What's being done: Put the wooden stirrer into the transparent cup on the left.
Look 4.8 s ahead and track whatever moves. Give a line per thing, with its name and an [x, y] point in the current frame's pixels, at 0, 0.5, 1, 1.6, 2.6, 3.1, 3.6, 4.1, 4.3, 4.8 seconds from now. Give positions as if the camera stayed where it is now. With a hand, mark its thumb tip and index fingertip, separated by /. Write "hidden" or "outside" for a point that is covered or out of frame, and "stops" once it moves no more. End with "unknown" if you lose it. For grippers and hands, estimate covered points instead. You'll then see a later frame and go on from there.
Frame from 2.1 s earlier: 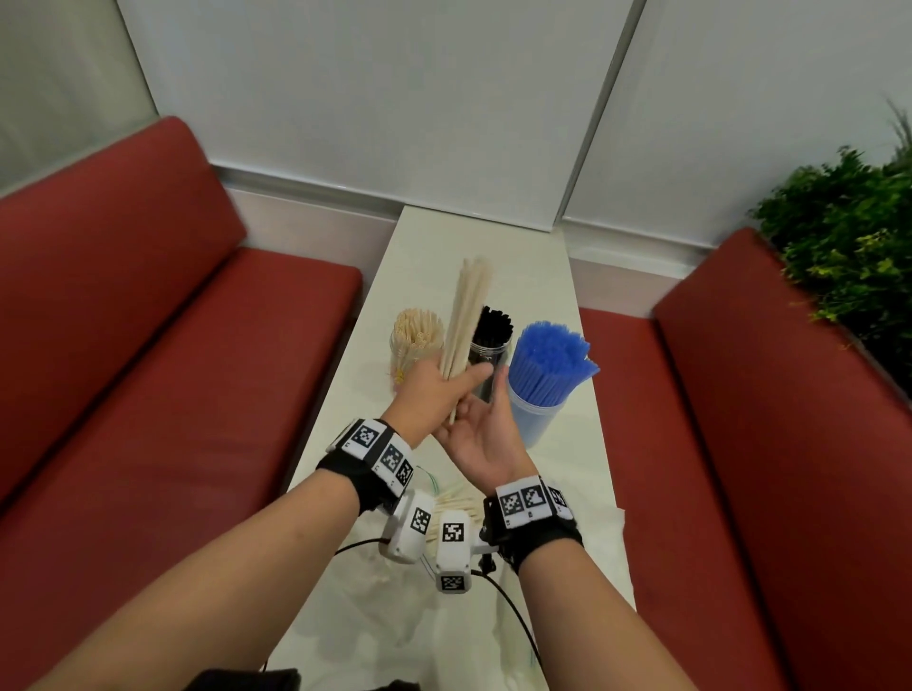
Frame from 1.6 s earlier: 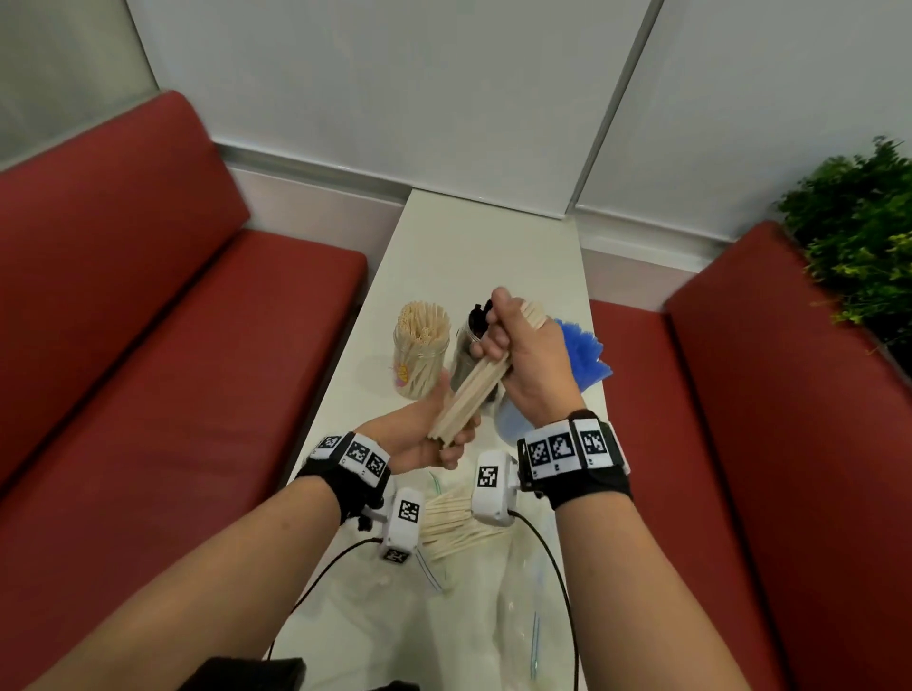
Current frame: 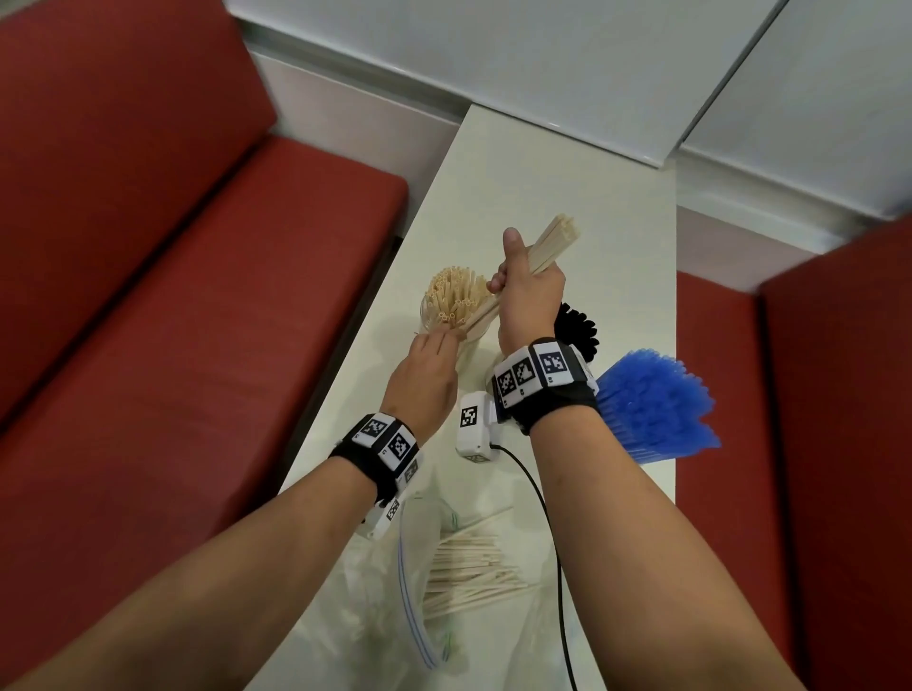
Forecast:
bundle of wooden stirrers: [513, 281] [496, 331] [492, 377] [481, 401] hidden hidden hidden hidden hidden hidden
bundle of wooden stirrers: hidden hidden hidden hidden hidden hidden [499, 560] [507, 540] [505, 534] [493, 473]
left hand: [443, 370]/[463, 335] [459, 388]/[450, 393] [473, 433]/[448, 431] [468, 426]/[447, 446] [492, 616]/[469, 520] [472, 574]/[469, 567] [532, 575]/[510, 544] [589, 514]/[550, 529] [582, 507]/[546, 523] [562, 488]/[518, 508]
right hand: [509, 232]/[506, 267] [482, 285]/[483, 328] [467, 353]/[468, 351] [446, 393]/[479, 340] [519, 572]/[523, 561] [508, 587]/[525, 570] [538, 587]/[516, 579] [506, 515]/[461, 532] [492, 510]/[459, 522] [509, 469]/[475, 461]

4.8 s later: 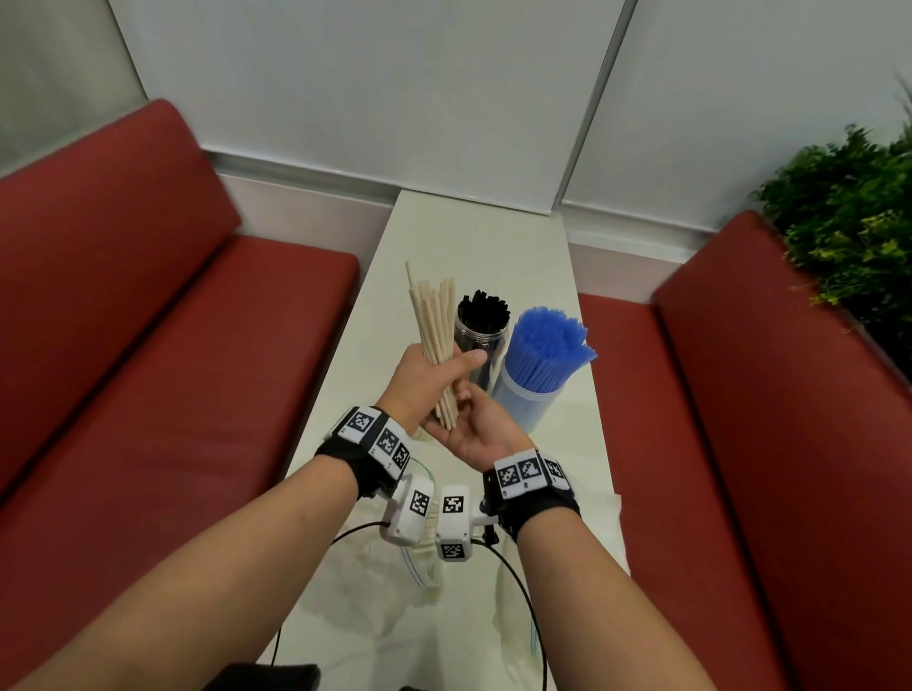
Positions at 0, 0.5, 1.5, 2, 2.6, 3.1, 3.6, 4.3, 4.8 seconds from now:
bundle of wooden stirrers: [439, 353] [437, 348] [402, 292] [407, 314] [404, 306] [424, 346] [420, 355] hidden hidden
left hand: [480, 353]/[458, 373] [478, 350]/[464, 345] [425, 317]/[419, 318] [428, 332]/[420, 336] [426, 332]/[416, 336] [440, 346]/[425, 351] [432, 333]/[428, 345] [460, 351]/[451, 325] [455, 402]/[466, 412]
right hand: [456, 380]/[432, 377] [439, 363]/[420, 360] [452, 345]/[436, 357] [446, 357]/[433, 370] [448, 355]/[435, 371] [450, 352]/[437, 365] [426, 499]/[426, 474] [441, 505]/[436, 506] [456, 483]/[452, 490]

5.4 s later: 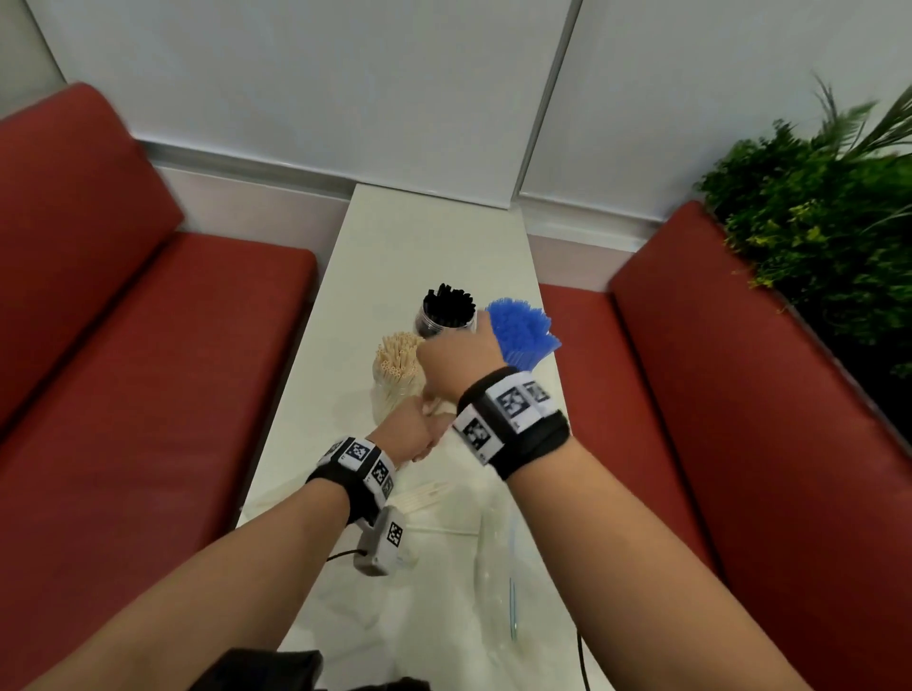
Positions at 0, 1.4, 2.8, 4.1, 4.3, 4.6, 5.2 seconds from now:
bundle of wooden stirrers: [430, 402] [454, 339] [412, 347] hidden hidden hidden hidden
bundle of wooden stirrers: hidden hidden hidden hidden hidden [429, 481] [395, 405]
left hand: [445, 421]/[436, 425] [472, 383]/[436, 371] [390, 364]/[390, 363] [395, 527]/[406, 488] [400, 517]/[406, 496] [410, 499]/[409, 492] [416, 389]/[421, 404]
right hand: [423, 372]/[437, 375] [436, 289]/[422, 318] [403, 318]/[402, 304] [433, 518]/[428, 519] [429, 503]/[424, 510] [450, 476]/[440, 463] [380, 524]/[381, 512]

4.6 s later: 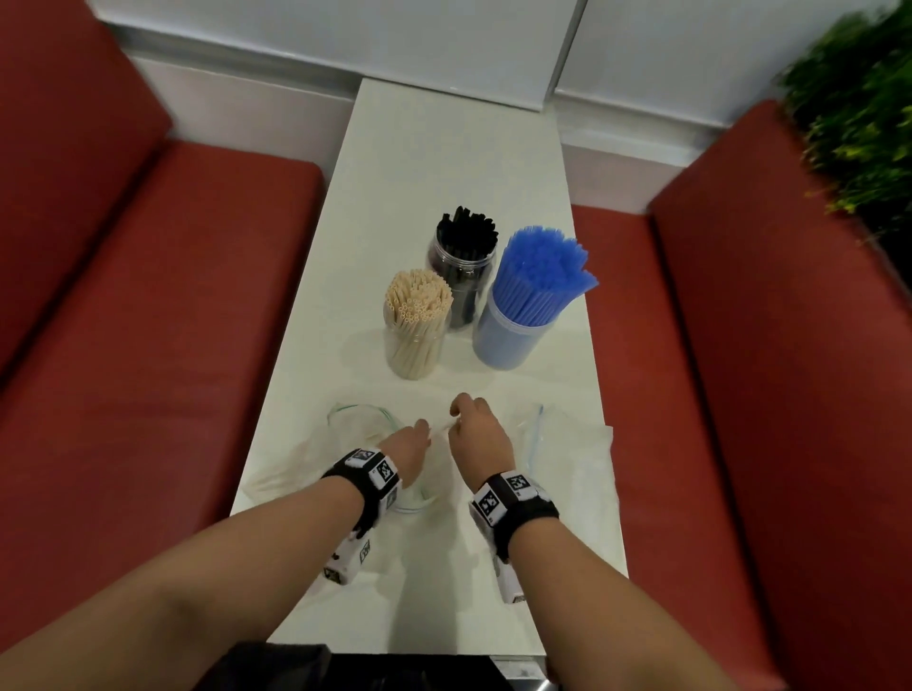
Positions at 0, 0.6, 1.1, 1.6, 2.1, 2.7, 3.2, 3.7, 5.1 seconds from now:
bundle of wooden stirrers: [442, 429] [402, 354] [380, 352] [424, 385] [423, 272] [484, 294] [463, 308] [450, 340] [441, 274]
left hand: [421, 446]/[421, 438] [426, 337]/[431, 353] [400, 348]/[407, 365] [452, 364]/[456, 395] [474, 246]/[438, 283] [517, 326]/[455, 351] [460, 309]/[467, 334] [435, 359]/[445, 371] [394, 311]/[401, 300]
right hand: [463, 426]/[454, 412] [390, 471]/[391, 458] [412, 472]/[411, 461] [467, 376]/[469, 372] [472, 318]/[449, 333] [584, 186]/[529, 173] [514, 159]/[479, 203] [444, 291]/[447, 317] [450, 252]/[452, 257]

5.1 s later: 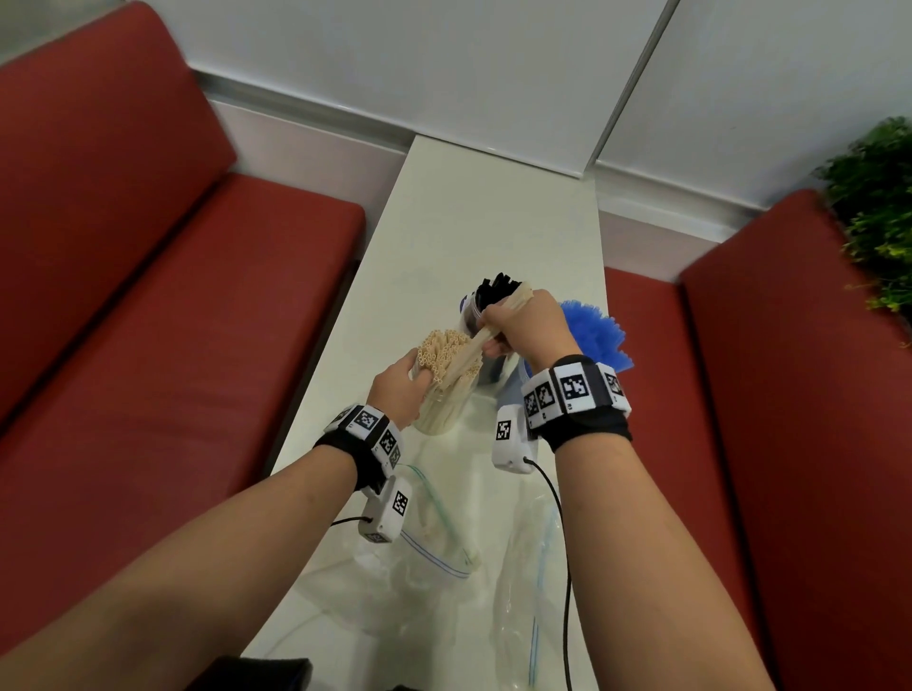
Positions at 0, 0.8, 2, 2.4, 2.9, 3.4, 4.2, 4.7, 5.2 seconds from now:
small bunch of wooden stirrers: hidden hidden hidden [396, 543] [468, 471] [470, 412] [475, 344] hidden hidden
clear zip plastic bag: [396, 567] [396, 567] [377, 566] [382, 573] [399, 552] [399, 552] [399, 552] [399, 552] [393, 536]
left hand: [425, 370]/[433, 359] [425, 363]/[427, 358] [367, 485]/[389, 483] [356, 480]/[390, 482] [474, 507]/[485, 478] [497, 452]/[458, 456] [426, 363]/[426, 362] [426, 364]/[431, 380] [351, 399]/[360, 402]
right hand: [489, 323]/[490, 326] [423, 354]/[453, 319] [395, 568]/[386, 543] [403, 550]/[412, 535] [492, 451]/[500, 445] [469, 403]/[467, 401] [478, 325]/[478, 332] [454, 326]/[480, 290] [385, 438]/[409, 443]

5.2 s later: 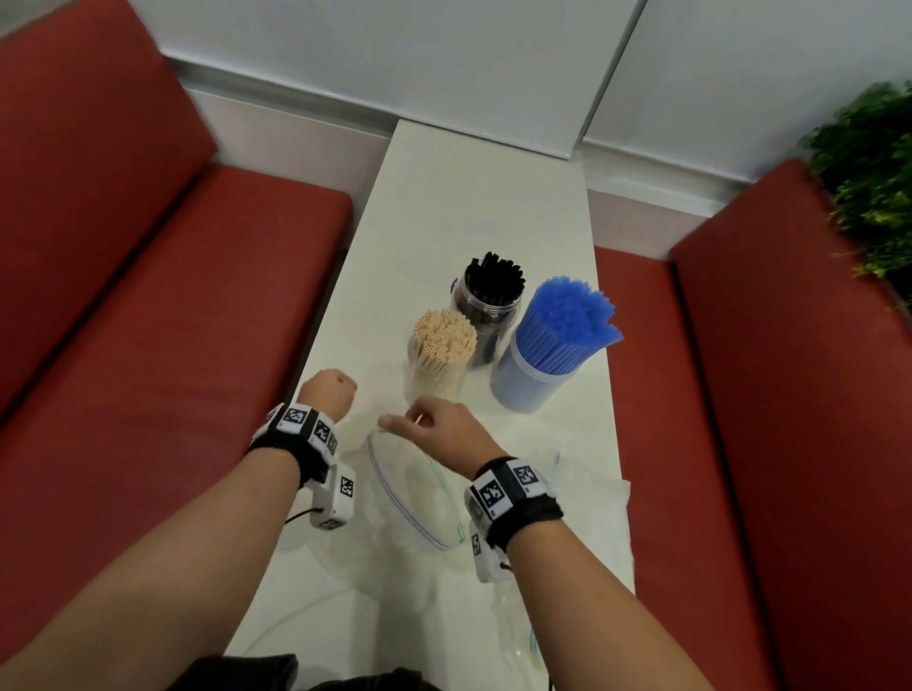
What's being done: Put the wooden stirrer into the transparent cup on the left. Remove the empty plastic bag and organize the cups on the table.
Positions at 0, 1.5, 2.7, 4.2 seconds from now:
clear zip plastic bag: [392, 516] [522, 494] [644, 445] [597, 442]
left hand: [344, 385]/[354, 387] [457, 399]/[467, 428] [677, 431]/[632, 433] [545, 452]/[585, 439]
right hand: [379, 419]/[404, 424] [643, 508]/[613, 521] [764, 484]/[722, 455] [662, 485]/[646, 452]

